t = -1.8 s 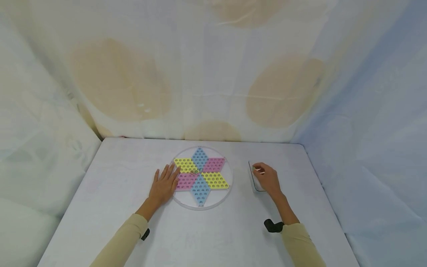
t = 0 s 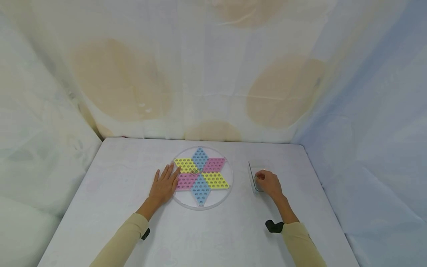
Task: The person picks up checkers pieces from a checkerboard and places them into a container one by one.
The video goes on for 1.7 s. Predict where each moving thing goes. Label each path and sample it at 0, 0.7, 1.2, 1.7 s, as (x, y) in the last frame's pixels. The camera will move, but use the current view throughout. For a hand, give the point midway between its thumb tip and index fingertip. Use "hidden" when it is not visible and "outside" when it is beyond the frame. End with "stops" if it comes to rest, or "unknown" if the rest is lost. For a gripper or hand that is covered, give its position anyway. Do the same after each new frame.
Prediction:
right hand: (260, 178) (260, 177) (250, 167) (227, 166)

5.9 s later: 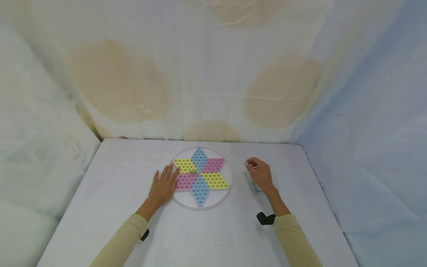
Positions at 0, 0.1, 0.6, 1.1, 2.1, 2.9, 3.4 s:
clear glass marble: (247, 163) (248, 164) (253, 168) (253, 173) hidden hidden hidden
right hand: (249, 163) (251, 164) (256, 168) (256, 172) (256, 174) (254, 165) (239, 165)

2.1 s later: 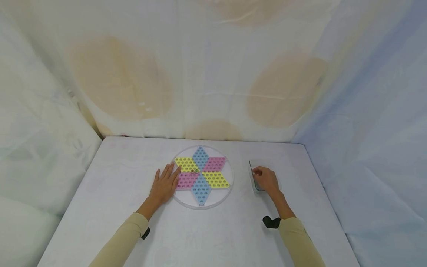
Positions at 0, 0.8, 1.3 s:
right hand: (257, 173) (256, 165) (240, 164)

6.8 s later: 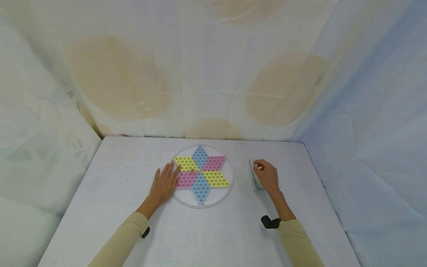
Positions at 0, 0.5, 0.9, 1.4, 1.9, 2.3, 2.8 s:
green glass marble: (255, 165) (257, 170) (255, 173) (255, 175) hidden hidden hidden
right hand: (257, 165) (259, 170) (258, 175) (257, 174) (258, 170) (252, 165) (239, 164)

